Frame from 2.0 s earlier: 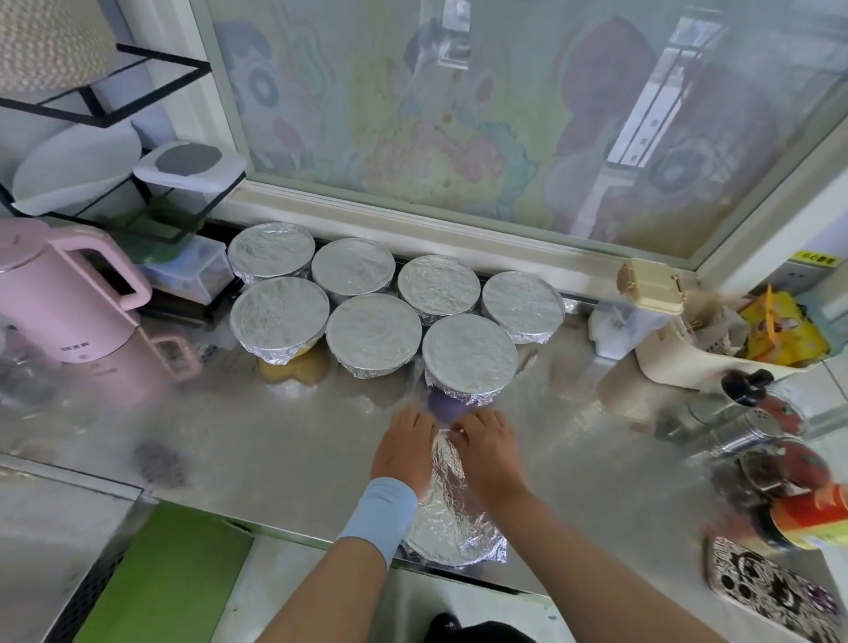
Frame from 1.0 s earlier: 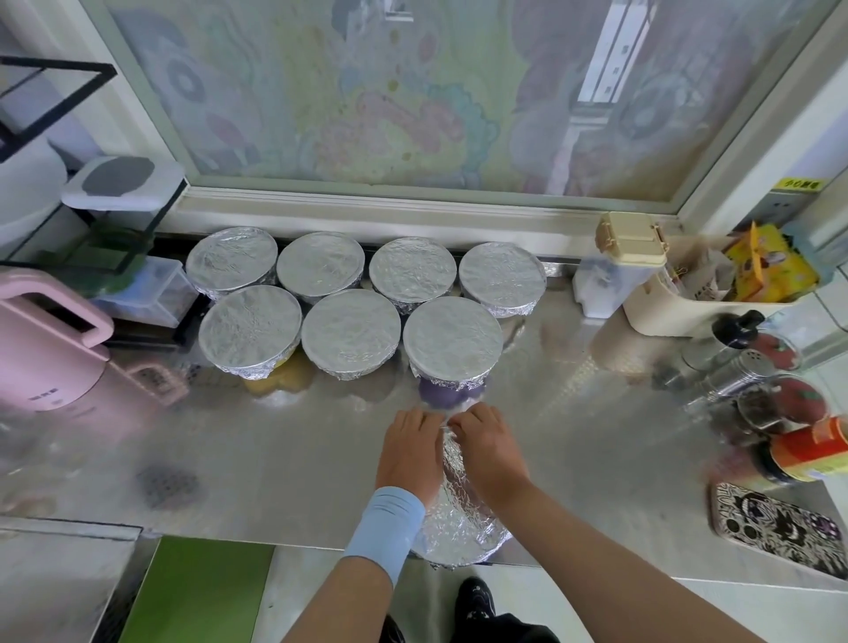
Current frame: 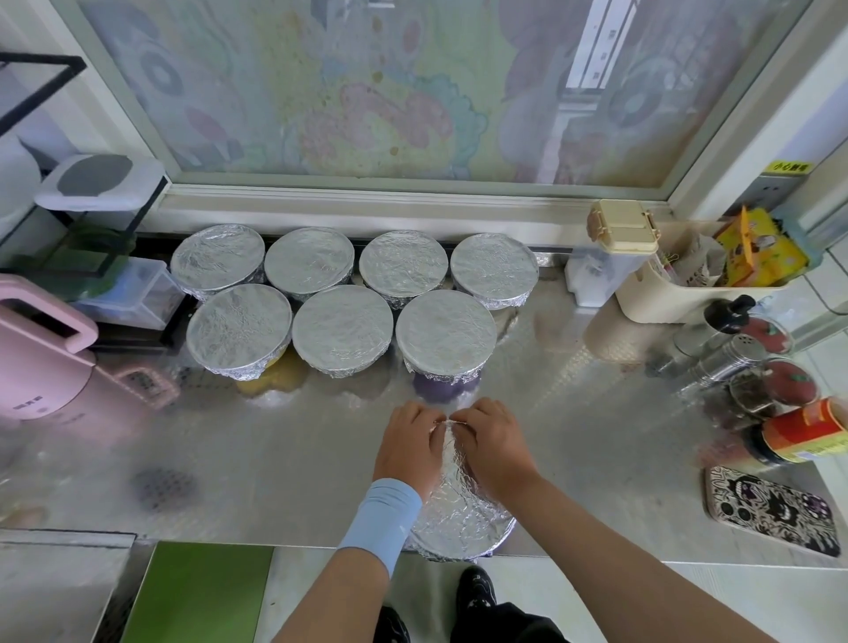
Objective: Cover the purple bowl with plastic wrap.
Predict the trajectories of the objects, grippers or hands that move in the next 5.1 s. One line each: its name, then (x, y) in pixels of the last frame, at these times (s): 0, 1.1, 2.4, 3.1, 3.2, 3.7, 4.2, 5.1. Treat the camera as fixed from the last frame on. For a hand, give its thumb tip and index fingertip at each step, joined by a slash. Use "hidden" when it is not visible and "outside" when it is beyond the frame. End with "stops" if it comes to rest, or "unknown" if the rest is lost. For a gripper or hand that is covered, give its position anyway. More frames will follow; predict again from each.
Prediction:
left hand: (435, 423)/(443, 420) (441, 423)/(443, 433) (438, 419)/(445, 428) (412, 420)/(420, 417) (419, 429)/(436, 406) (431, 411)/(438, 415) stops
right hand: (459, 427)/(454, 423) (466, 424)/(466, 430) (463, 418)/(458, 420) (453, 415)/(450, 405) (455, 416)/(454, 415) stops

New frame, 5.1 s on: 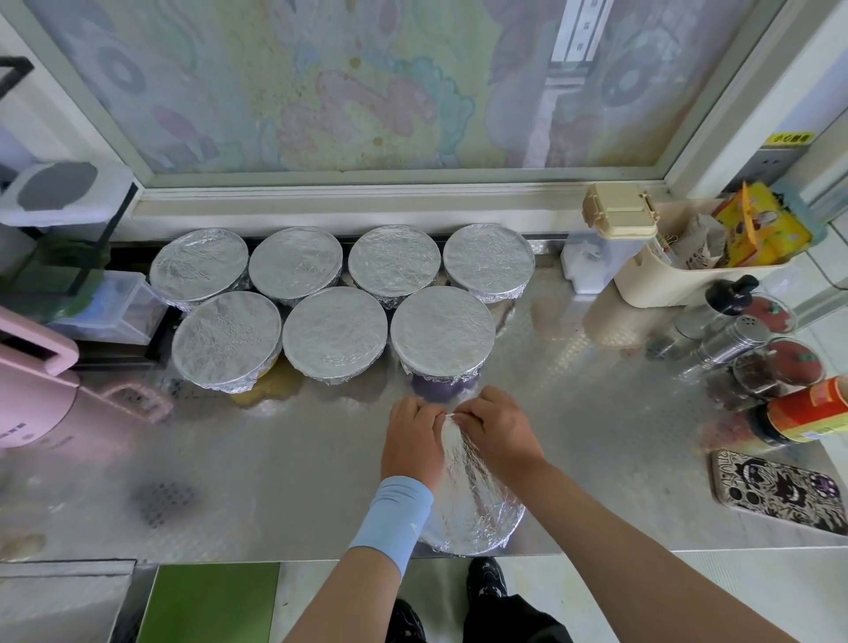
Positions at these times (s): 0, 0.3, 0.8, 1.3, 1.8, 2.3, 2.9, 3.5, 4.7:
purple bowl covered with silvery wrap: (461, 484) (462, 485) (466, 484) (466, 486) (468, 490) (468, 491) (472, 484) (478, 486) (472, 470)
left hand: (435, 412)/(440, 421) (433, 430)/(450, 413) (425, 420)/(433, 427) (440, 415)/(444, 422) (434, 423)/(442, 425) (433, 421)/(440, 432) (444, 432)/(447, 399) (487, 463)/(469, 427) (453, 453)/(426, 414)
right hand: (457, 417)/(459, 421) (466, 418)/(463, 421) (463, 419)/(464, 416) (467, 418)/(467, 423) (471, 422)/(463, 427) (470, 422)/(461, 424) (475, 417)/(469, 418) (490, 428)/(475, 411) (499, 439)/(499, 404)

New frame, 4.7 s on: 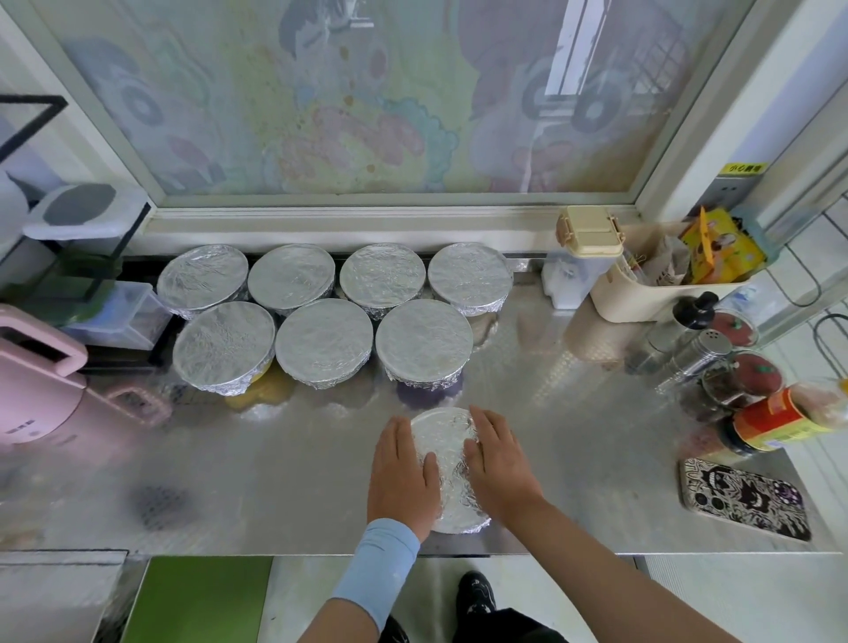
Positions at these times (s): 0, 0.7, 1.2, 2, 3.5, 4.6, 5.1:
left hand: (427, 451)/(404, 416) (441, 431)/(426, 395) (444, 405)/(446, 404) (439, 404)/(445, 409) (450, 451)/(449, 428) (439, 432)/(440, 390) (399, 426)/(416, 411)
right hand: (471, 440)/(473, 408) (460, 425)/(458, 397) (465, 411)/(457, 413) (458, 410)/(453, 413) (463, 437)/(462, 410) (481, 424)/(470, 421) (491, 432)/(471, 423)

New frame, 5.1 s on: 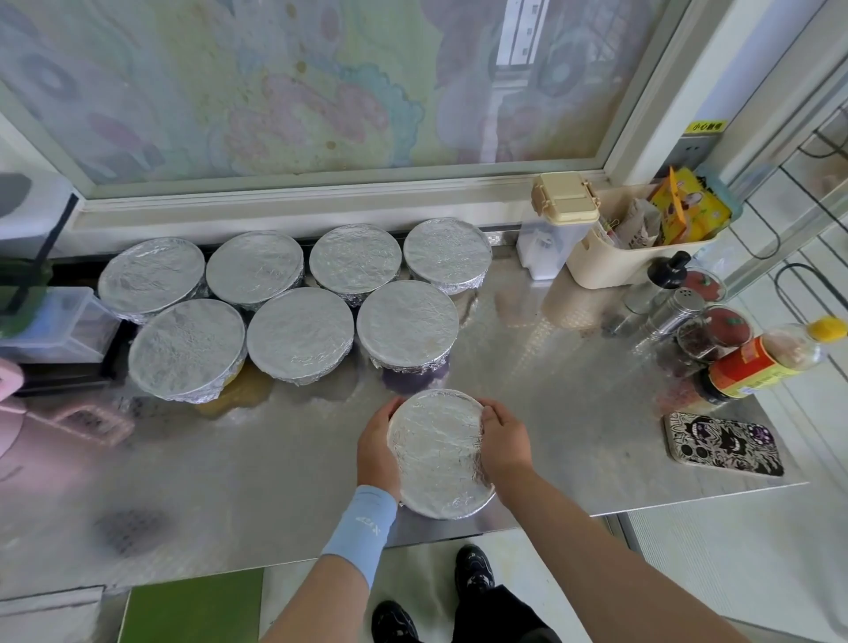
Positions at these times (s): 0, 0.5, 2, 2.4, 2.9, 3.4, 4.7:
purple bowl covered with silvery wrap: (440, 452) (429, 449) (413, 435) (415, 438) (420, 447) (415, 440) (430, 431)
left hand: (393, 415)/(411, 397) (383, 436)/(384, 413) (375, 437)/(360, 411) (361, 430)/(351, 407) (370, 415)/(377, 397) (371, 429)/(371, 405) (435, 434)/(421, 385)
right hand: (488, 410)/(466, 403) (466, 414)/(460, 388) (424, 416)/(437, 371) (434, 411)/(454, 367) (434, 422)/(460, 391) (418, 433)/(428, 385) (429, 442)/(448, 383)

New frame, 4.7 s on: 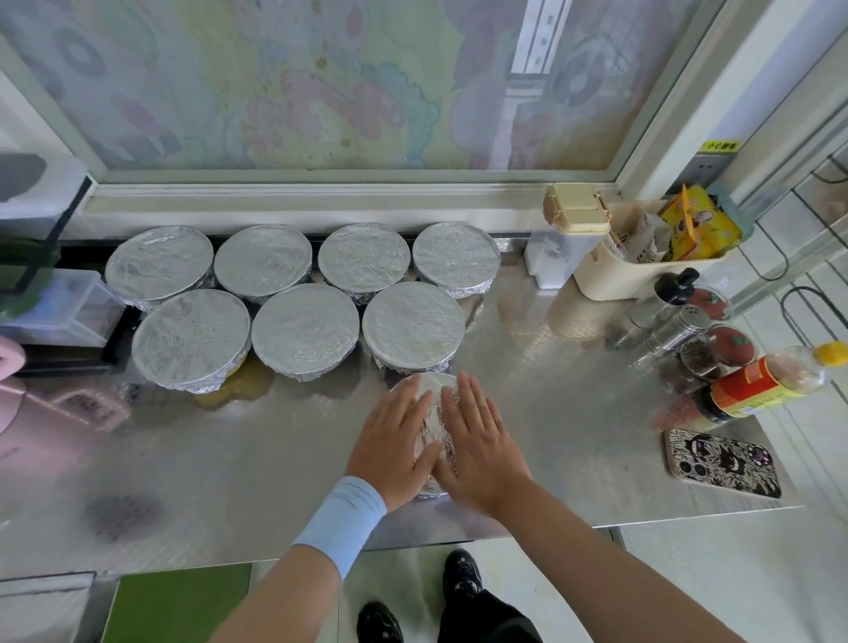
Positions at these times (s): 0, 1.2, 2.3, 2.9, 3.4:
purple bowl covered with silvery wrap: (432, 435) (431, 434) (430, 431) (513, 406) (524, 398)
left hand: (437, 438)/(425, 388) (392, 438)/(386, 394) (365, 424)/(372, 399) (467, 392)/(486, 391) (479, 404)/(480, 390)
right hand: (431, 445)/(451, 387) (445, 453)/(460, 402) (478, 424)/(482, 399) (563, 412)/(555, 420) (568, 362)/(558, 357)

